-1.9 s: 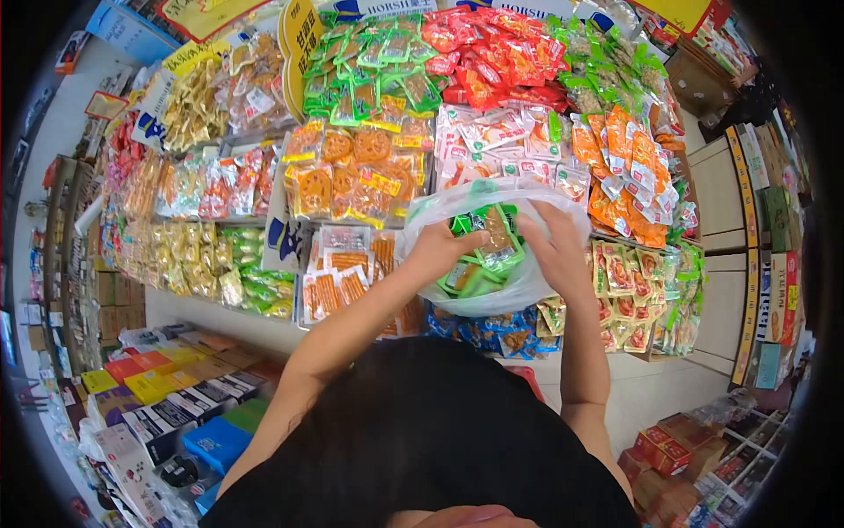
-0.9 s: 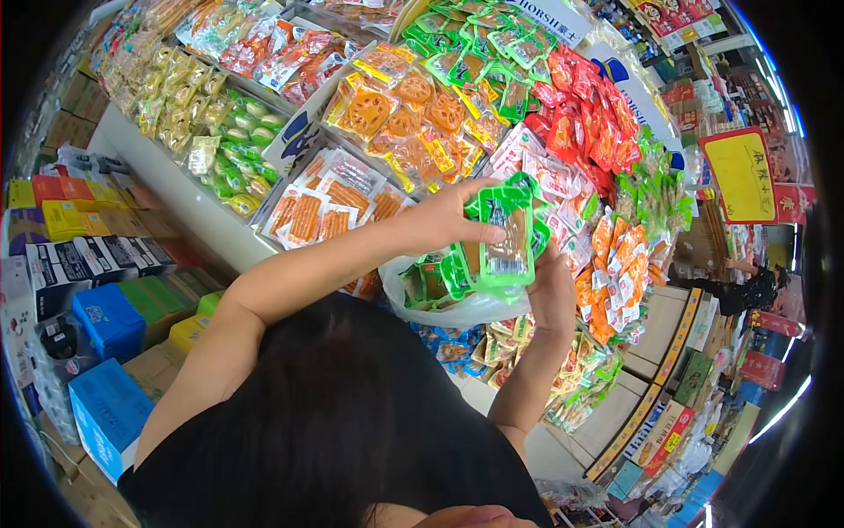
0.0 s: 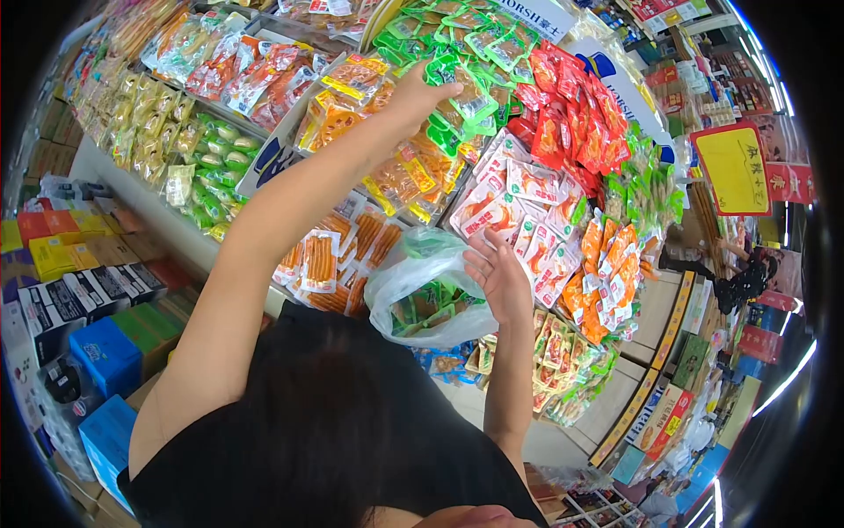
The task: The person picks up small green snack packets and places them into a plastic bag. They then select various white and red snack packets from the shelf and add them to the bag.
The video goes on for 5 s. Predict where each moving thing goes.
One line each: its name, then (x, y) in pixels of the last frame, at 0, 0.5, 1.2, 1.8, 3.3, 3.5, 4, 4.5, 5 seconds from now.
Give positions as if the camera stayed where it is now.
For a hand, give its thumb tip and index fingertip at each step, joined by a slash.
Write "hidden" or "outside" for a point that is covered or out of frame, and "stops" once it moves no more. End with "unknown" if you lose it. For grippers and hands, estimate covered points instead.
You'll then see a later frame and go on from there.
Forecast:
translucent plastic bag: (430, 290) (430, 290) (430, 290) (448, 291) (432, 284) (428, 283) (421, 287) stops
bunch of green snack packets: (460, 98) (501, 74) (507, 84) (505, 112) stops
bunch of green snack packets: hidden hidden hidden hidden (434, 289) (428, 290) (411, 307) (411, 310) (417, 312)
left hand: (462, 89)/(434, 62) (507, 76)/(499, 37) (498, 106)/(528, 98) (486, 137)/(506, 121) (423, 308)/(430, 277) (423, 311)/(415, 275) (415, 317)/(429, 276) (407, 323)/(421, 290) (409, 326)/(423, 302)
right hand: (503, 246)/(486, 231) (503, 251)/(487, 238) (505, 249)/(487, 239) (504, 278)/(485, 286) (441, 293)/(447, 275) (442, 286)/(446, 268) (445, 305)/(445, 290) (438, 302)/(440, 281) (447, 299)/(443, 287)

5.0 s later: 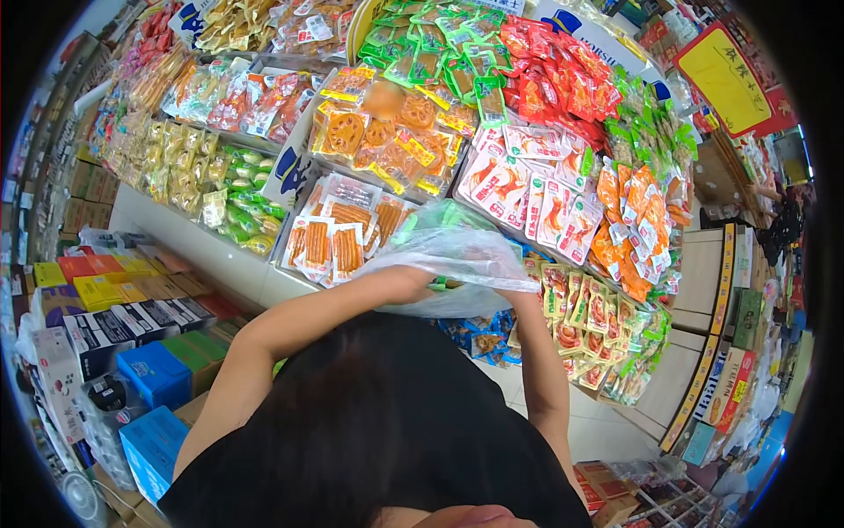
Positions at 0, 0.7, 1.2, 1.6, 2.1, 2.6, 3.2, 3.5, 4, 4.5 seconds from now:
translucent plastic bag: (444, 259) (443, 277) (442, 265) (443, 262) (445, 257) (451, 260) (457, 260) (460, 257) (461, 260) (453, 267)
bunch of green snack packets: (442, 282) (441, 223) (444, 72) (445, 11) (446, 21) hidden hidden hidden (468, 25) (468, 25)
left hand: (436, 297)/(447, 273) (437, 208)/(444, 185) (434, 51)/(433, 52) (455, 4)/(428, 0) (462, 10)/outside (456, 295)/(461, 296) (459, 256)/(465, 239) (458, 257)/(459, 242) (471, 271)/(470, 258) (458, 275)/(455, 243)
right hand: (469, 265)/(464, 256) (468, 255)/(469, 238) (471, 252)/(473, 246) (468, 237)/(469, 231) (470, 225)/(468, 222) (475, 226)/(474, 225) (484, 258)/(481, 241) (470, 275)/(471, 247) (479, 291)/(475, 249) (469, 272)/(463, 241)

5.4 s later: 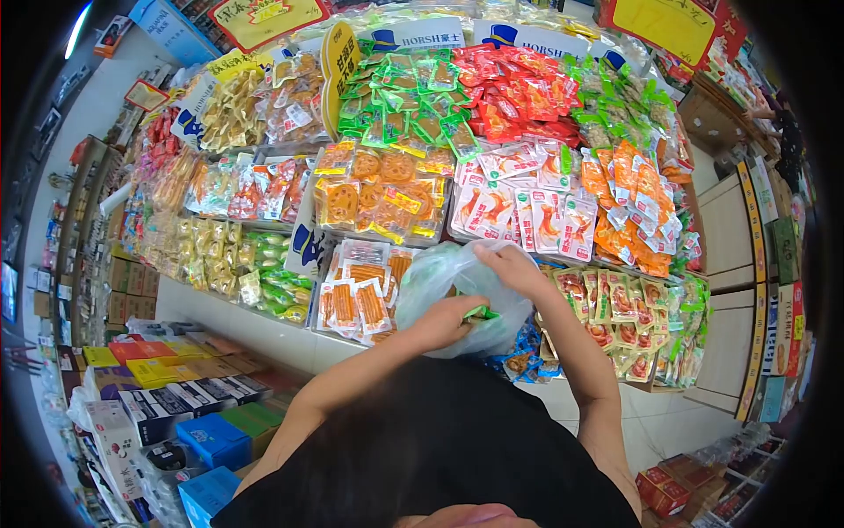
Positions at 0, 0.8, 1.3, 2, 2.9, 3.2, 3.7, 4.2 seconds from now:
bunch of green snack packets: (476, 313) (436, 143) (419, 111) stops
left hand: (472, 325)/(485, 306) (427, 127)/(427, 120) (405, 75)/(412, 88) (446, 311)/(454, 313) (438, 310)/(436, 295) (430, 319)/(434, 303) (439, 313)/(450, 302) (444, 313)/(451, 303)
right hand: (476, 250)/(474, 255) (478, 295)/(483, 278) (481, 294)/(484, 278) (483, 291)/(485, 281) (466, 341)/(467, 337) (468, 322)/(472, 311) (460, 312)/(464, 300) (456, 305)/(460, 294)

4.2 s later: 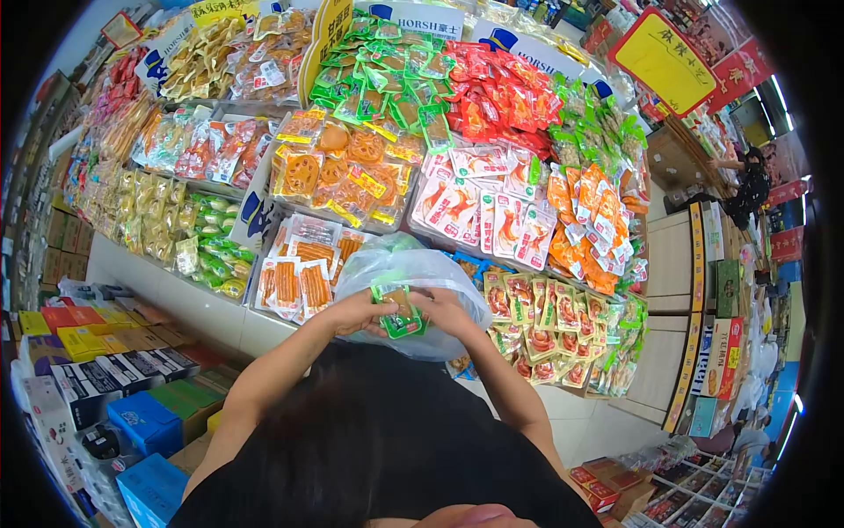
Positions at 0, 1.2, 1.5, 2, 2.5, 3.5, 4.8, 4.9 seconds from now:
translucent plastic bag: (410, 294) (404, 299) (406, 293) (401, 292) (402, 299) (390, 294) (397, 299) (393, 302)
green snack packet: hidden hidden hidden (382, 316) (391, 315) (388, 333) hidden hidden
left hand: (398, 305)/(403, 295) (390, 203)/(408, 221) (387, 322)/(388, 317) (371, 307)/(370, 282) (381, 331)/(380, 306) (391, 294)/(387, 277) (380, 277)/(381, 269) (382, 276)/(383, 266)
right hand: (409, 298)/(413, 287) (429, 283)/(431, 274) (400, 309)/(401, 291) (384, 332)/(376, 308) (395, 328)/(400, 319) (393, 333)/(388, 303) (389, 333)/(384, 321) (394, 326)/(390, 310)

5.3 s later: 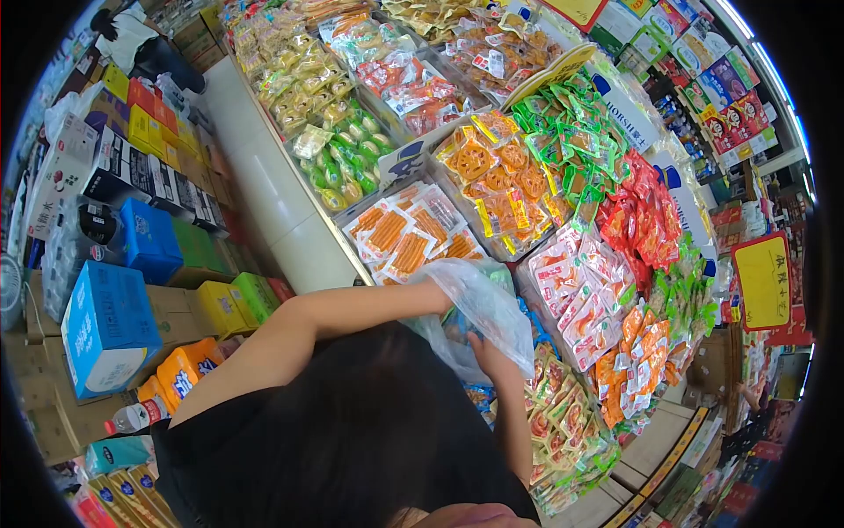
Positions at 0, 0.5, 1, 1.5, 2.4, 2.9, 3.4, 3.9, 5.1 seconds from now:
small bunch of green snack packets: hidden hidden (459, 321) (453, 330) (448, 326) (438, 323) stops
left hand: (462, 302)/(477, 286) (452, 319)/(477, 295) (446, 325)/(461, 304) (436, 340)/(455, 319) (437, 321)/(460, 298) (437, 310)/(444, 299) (437, 301)/(446, 285) (442, 299)/(436, 298) (436, 308)/(443, 298)
right hand: (470, 336)/(480, 316) (471, 337)/(482, 317) (467, 335)/(477, 317) (448, 342)/(456, 321) (437, 330)/(446, 311) (433, 333)/(439, 314) (429, 325)/(436, 304) (432, 332)/(438, 315) (433, 327)/(440, 311)

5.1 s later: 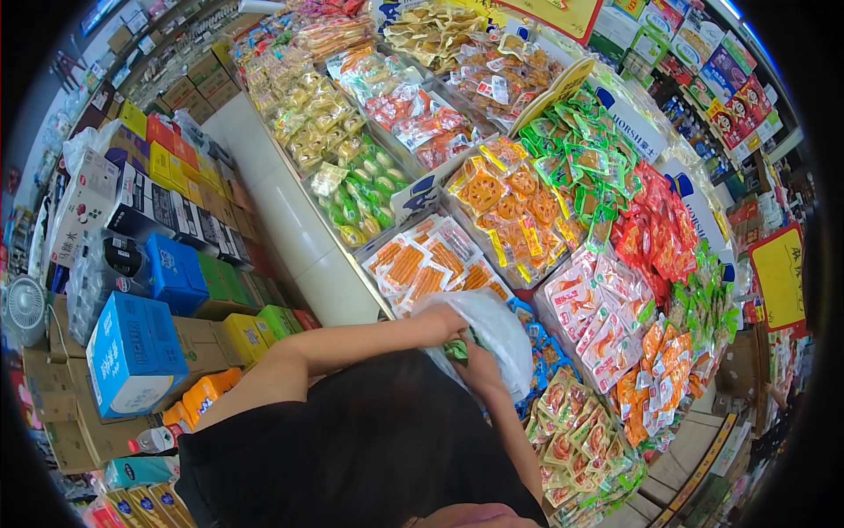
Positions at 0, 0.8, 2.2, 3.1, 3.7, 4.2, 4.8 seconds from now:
green snack packet: hidden hidden hidden (457, 327) (467, 335) (476, 342) (466, 338)
left hand: (454, 338)/(461, 329) (457, 328)/(469, 316) (461, 368)/(476, 344) (459, 318)/(462, 304) (466, 311)/(476, 299) (480, 315)/(490, 298) (469, 306)/(472, 291)
right hand: (451, 357)/(459, 341) (466, 367)/(470, 356) (553, 301)/(541, 301) (463, 344)/(468, 323) (491, 329)/(495, 316) (496, 332)/(500, 317) (469, 345)/(473, 336)

